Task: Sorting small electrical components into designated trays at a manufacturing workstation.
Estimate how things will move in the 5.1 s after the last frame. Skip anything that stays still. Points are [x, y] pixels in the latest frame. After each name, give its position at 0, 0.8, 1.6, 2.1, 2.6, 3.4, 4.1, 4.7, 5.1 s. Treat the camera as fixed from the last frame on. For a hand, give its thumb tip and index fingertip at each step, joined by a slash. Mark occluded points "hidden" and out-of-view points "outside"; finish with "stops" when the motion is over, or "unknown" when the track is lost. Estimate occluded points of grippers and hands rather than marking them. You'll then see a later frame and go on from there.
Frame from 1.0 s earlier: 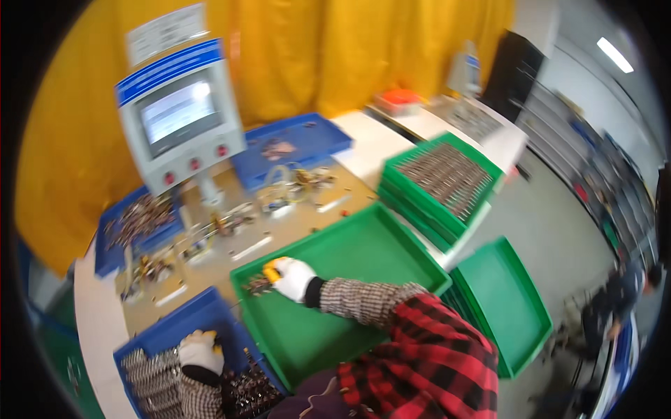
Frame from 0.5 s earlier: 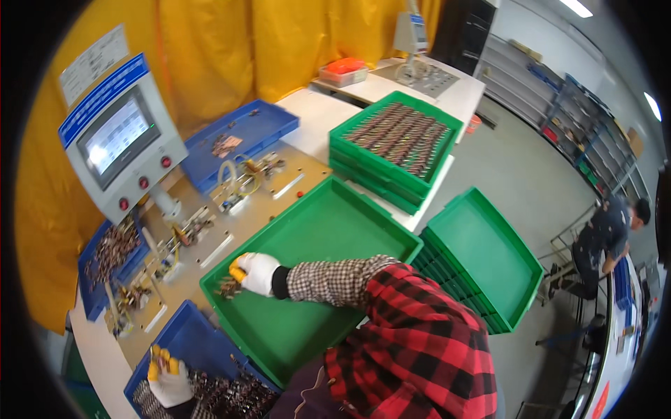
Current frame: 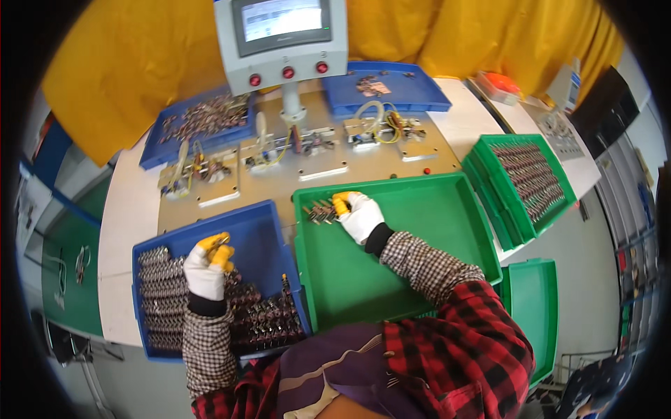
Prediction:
small metal and pink component: [217, 249] [237, 255] [233, 256] [235, 255] [236, 254] [241, 255] [239, 254] [242, 257] [237, 254]
small metal and pink component: [317, 140] [317, 140] [317, 140] [317, 140] [317, 140] [317, 140] [314, 145] [356, 202] [351, 205]
left hand: [223, 249]/[220, 237] [247, 259]/[244, 245] [245, 258]/[242, 244] unknown

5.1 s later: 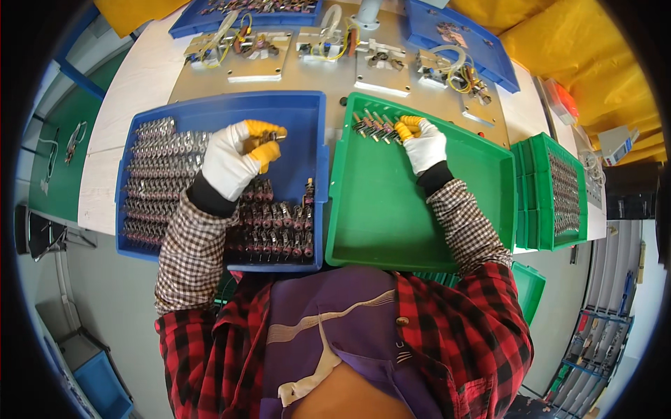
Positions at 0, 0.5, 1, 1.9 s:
small metal and pink component: [265, 138] [299, 153] [381, 58] [383, 55]
small metal and pink component: [309, 191] [309, 191] [309, 191] [273, 119]
left hand: [274, 150]/[280, 132] [292, 148]/[305, 143] [303, 189]/[299, 159] [263, 121]/[277, 112]
right hand: [401, 130]/[404, 124] [309, 179]/[298, 158] [385, 60]/[384, 54] [387, 58]/[394, 60]

